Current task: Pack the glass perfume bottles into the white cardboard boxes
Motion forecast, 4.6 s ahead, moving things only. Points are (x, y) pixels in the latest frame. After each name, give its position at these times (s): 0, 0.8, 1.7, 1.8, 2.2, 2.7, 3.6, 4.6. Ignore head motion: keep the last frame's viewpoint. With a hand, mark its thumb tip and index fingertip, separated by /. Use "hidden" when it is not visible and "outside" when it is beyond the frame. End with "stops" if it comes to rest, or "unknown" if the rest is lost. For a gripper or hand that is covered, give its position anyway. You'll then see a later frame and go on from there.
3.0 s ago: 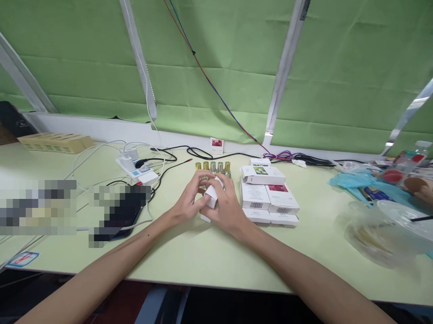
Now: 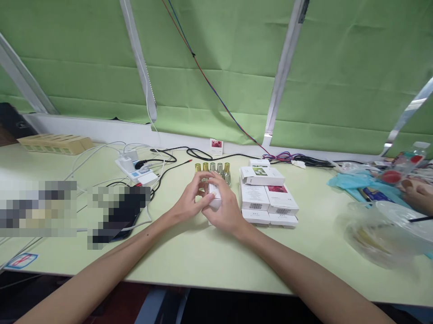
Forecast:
left hand: (215, 193)/(214, 178) (214, 191)/(213, 179) (208, 177)/(212, 180) (208, 177)/(212, 180) (208, 178)/(210, 180) (208, 179)/(211, 179) (209, 180)/(211, 180) (214, 186)/(209, 180)
right hand: (204, 204)/(204, 182) (206, 201)/(214, 178) (218, 185)/(217, 179) (222, 183)/(217, 180) (225, 183)/(217, 181) (225, 183)/(217, 180) (225, 185)/(218, 178) (218, 190)/(219, 175)

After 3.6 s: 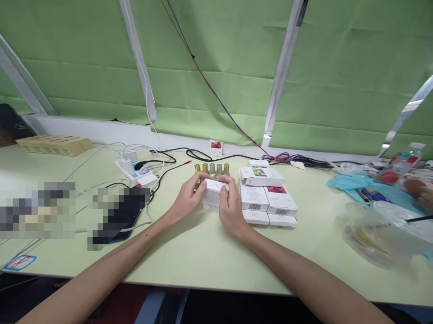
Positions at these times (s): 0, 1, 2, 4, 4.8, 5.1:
white perfume box with green flower picture: (214, 194) (213, 194) (217, 192) (235, 170) (236, 165) (236, 163)
left hand: (208, 181)/(210, 181) (213, 187)/(209, 181) (204, 181)/(212, 180) (218, 193)/(221, 192) stops
right hand: (225, 186)/(218, 179) (218, 191)/(219, 176) (220, 201)/(212, 186) (230, 167)/(229, 156) unknown

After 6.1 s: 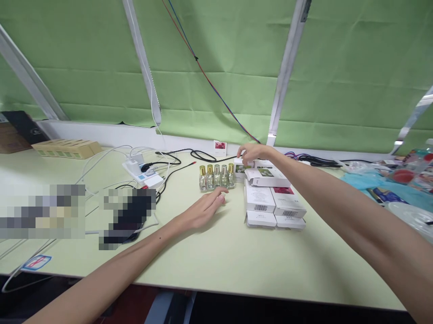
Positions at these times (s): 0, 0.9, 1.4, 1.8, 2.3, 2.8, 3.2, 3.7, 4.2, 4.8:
glass perfume bottle with silver cap: (224, 177) (224, 177) (224, 177) (224, 177) (225, 180) (228, 188) (226, 192) (226, 193) (226, 194) (224, 196)
left hand: (223, 195)/(229, 196) (224, 195)/(230, 196) (225, 195)/(230, 196) (227, 199)/(230, 196) (228, 199)/(230, 204) (224, 192)/(222, 200) (220, 187)/(217, 194) (220, 188)/(218, 192) (222, 190)/(219, 192) (216, 180)/(211, 178)
right hand: (245, 167)/(238, 160) (244, 167)/(239, 162) (241, 168)/(235, 160) (230, 163)/(226, 157) (225, 173)/(225, 170) (226, 179)/(226, 178) (223, 180)/(226, 179) (220, 182)/(227, 180) (220, 181)/(226, 179) (224, 166)/(231, 172)

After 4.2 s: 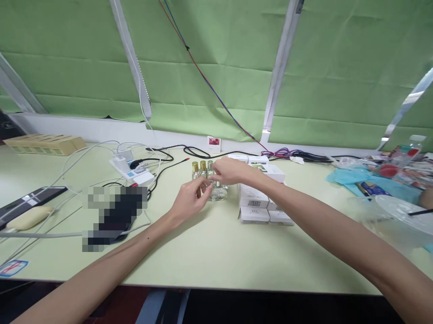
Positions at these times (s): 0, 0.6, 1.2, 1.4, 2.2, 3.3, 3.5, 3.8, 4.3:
glass perfume bottle with gold cap: (196, 173) (196, 173) (201, 174) (207, 174) stops
glass perfume bottle with gold cap: (204, 172) (204, 172) (209, 174) (214, 172) stops
glass perfume bottle with silver cap: (210, 170) (210, 170) (216, 171) (221, 172) stops
left hand: (213, 187)/(210, 189) (206, 177)/(201, 176) (196, 170)/(195, 174) (199, 170)/(198, 173) (220, 198)/(217, 180) (220, 199)/(218, 178) (219, 200)/(218, 174) (219, 199)/(221, 178) (219, 200)/(221, 179)
right hand: (211, 178)/(217, 176) (215, 162)/(223, 168) (256, 155)/(258, 164) (266, 157)/(267, 164) (255, 181)/(253, 164) (260, 186)/(255, 175) (260, 187)/(253, 169) (261, 184)/(255, 168) (259, 180)/(256, 176)

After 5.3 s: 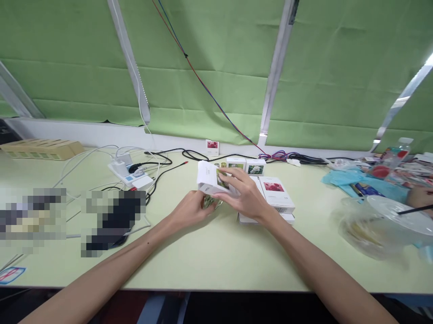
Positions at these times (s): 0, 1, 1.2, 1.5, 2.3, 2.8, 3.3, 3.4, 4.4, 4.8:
white perfume box with green flower picture: (219, 180) (222, 175) (224, 173) (225, 174) (228, 177) (224, 178) (223, 181) (223, 181) (211, 184) (208, 186)
glass perfume bottle with silver cap: (210, 200) (210, 193) (210, 192) (210, 191) (196, 181) (193, 178) (191, 176) (191, 176) (185, 176) (184, 174)
left hand: (215, 202)/(212, 199) (218, 198)/(213, 186) (217, 197)/(212, 181) (217, 195)/(212, 178) (199, 176)/(186, 167) (195, 173)/(183, 165) (191, 172)/(182, 163) (192, 172)/(182, 163) (191, 173)/(179, 162) (190, 173)/(178, 163)
right hand: (214, 195)/(214, 178) (216, 199)/(229, 156) (216, 198)/(231, 153) (218, 193)/(231, 156) (225, 193)/(227, 165) (223, 196)/(223, 167) (219, 201)/(219, 170) (219, 201)/(219, 169) (211, 203)/(212, 172) (211, 204)/(209, 174)

